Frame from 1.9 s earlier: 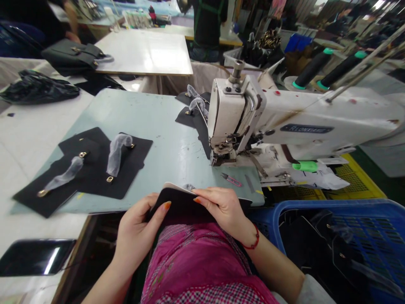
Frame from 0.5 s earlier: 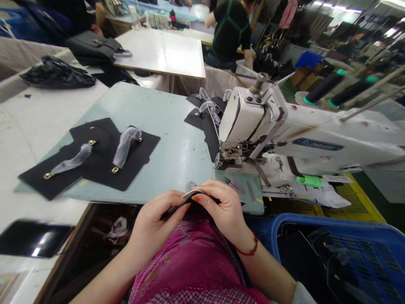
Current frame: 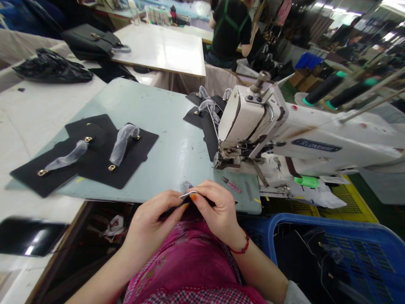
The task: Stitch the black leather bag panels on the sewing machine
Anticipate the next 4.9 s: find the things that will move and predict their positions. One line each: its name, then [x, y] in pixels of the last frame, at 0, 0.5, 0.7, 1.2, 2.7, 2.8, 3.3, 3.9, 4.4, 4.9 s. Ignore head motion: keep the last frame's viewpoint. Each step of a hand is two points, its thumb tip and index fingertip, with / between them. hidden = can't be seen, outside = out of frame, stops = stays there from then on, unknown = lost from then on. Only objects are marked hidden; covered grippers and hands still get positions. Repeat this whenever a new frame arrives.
black leather bag panel with wrapped handle: [188, 203] [190, 203] [189, 203] hidden [201, 150] [201, 150] [202, 151] [202, 145] [200, 143] [195, 137]
right hand: [193, 196]/[184, 195] [192, 197]/[182, 196] [193, 196]/[184, 198] [206, 188]/[204, 179] [218, 162]/[212, 171] [218, 162]/[211, 171] [216, 162]/[212, 172] [215, 162]/[208, 171] [213, 159]/[205, 168] [213, 160]/[205, 169]

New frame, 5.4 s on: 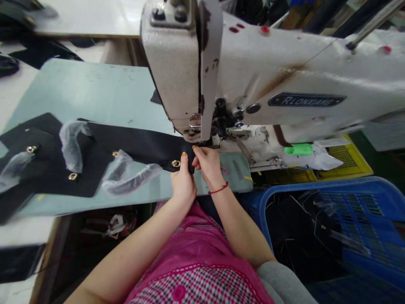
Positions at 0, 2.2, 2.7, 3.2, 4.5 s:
black leather bag panel with wrapped handle: [139, 148] [158, 153] [158, 153] [158, 152] [153, 158]
black leather bag panel with wrapped handle: hidden [149, 59] [164, 74] hidden [155, 94]
pink thread snips: [225, 172] [179, 135] [218, 171] [224, 165] [224, 165]
left hand: [185, 155]/[187, 156] [169, 77]/[176, 78] [162, 82]/[168, 73] [171, 175]/[163, 158] [175, 161]/[175, 154]
right hand: [193, 145]/[193, 161] [182, 144]/[183, 154] [220, 178]/[218, 176] [192, 158]/[192, 167] [192, 149]/[199, 163]

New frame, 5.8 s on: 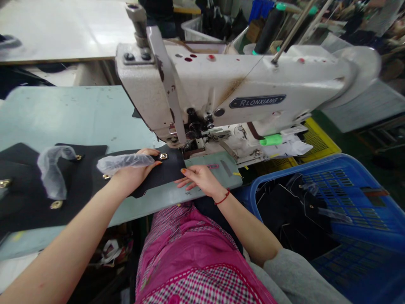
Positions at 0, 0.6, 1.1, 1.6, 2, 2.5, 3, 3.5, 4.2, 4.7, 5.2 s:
black leather bag panel with wrapped handle: [142, 171] [135, 169] [132, 170] [131, 163] [135, 163] [146, 163] [143, 160] [142, 162] [140, 162] [140, 161] [152, 181]
left hand: [159, 161]/[160, 155] [160, 164]/[161, 158] [159, 163]/[159, 157] [159, 150]/[157, 150] [159, 146]/[157, 143] [169, 168]/[167, 176] [174, 155]/[170, 166] [176, 156]/[174, 167] [175, 151]/[171, 161] [175, 149]/[171, 160] [176, 151]/[181, 162]
right hand: [180, 169]/[182, 177] [181, 171]/[183, 180] [180, 169]/[182, 180] [179, 161]/[180, 173] [176, 153]/[178, 167] [176, 150]/[177, 164] [178, 154]/[178, 163] [178, 155]/[180, 164] [181, 176]/[182, 181] [180, 180]/[180, 185] [187, 178]/[187, 176]

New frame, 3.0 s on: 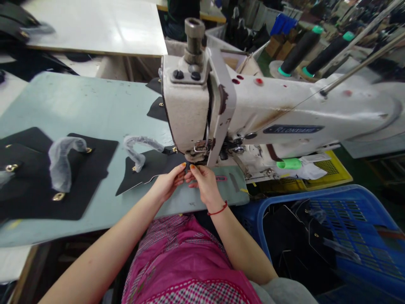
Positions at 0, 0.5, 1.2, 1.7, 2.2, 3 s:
black leather bag panel with wrapped handle: [154, 166] [153, 168] [150, 168] [150, 166] [158, 188] [160, 199]
left hand: [186, 165]/[179, 175] [187, 166]/[183, 176] [187, 161]/[180, 171] [187, 159]/[180, 169] [186, 160]/[190, 172] [183, 156]/[187, 143]
right hand: [190, 165]/[187, 173] [190, 167]/[190, 175] [189, 188]/[188, 193] [187, 192]/[186, 197] [194, 190]/[193, 187] [182, 169]/[185, 182]

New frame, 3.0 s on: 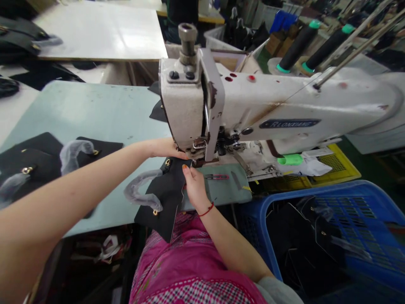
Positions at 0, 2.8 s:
black leather bag panel with wrapped handle: [163, 196] [186, 197]
right hand: [184, 167]/[187, 180] [193, 180]/[193, 189]

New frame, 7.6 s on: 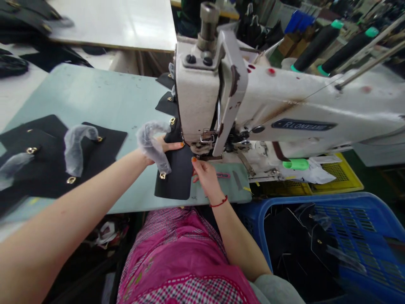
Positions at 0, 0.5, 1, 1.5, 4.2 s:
black leather bag panel with wrapped handle: [175, 160] [182, 163] [181, 164] [182, 163] [188, 167]
left hand: [185, 147]/[184, 139] [186, 155]/[189, 152] [186, 155]/[189, 152] [185, 152]/[188, 149] [191, 163]/[195, 157]
right hand: [192, 159]/[191, 171] [190, 161]/[194, 174] [191, 162]/[195, 175] [191, 158]/[197, 172] [207, 157]/[210, 163]

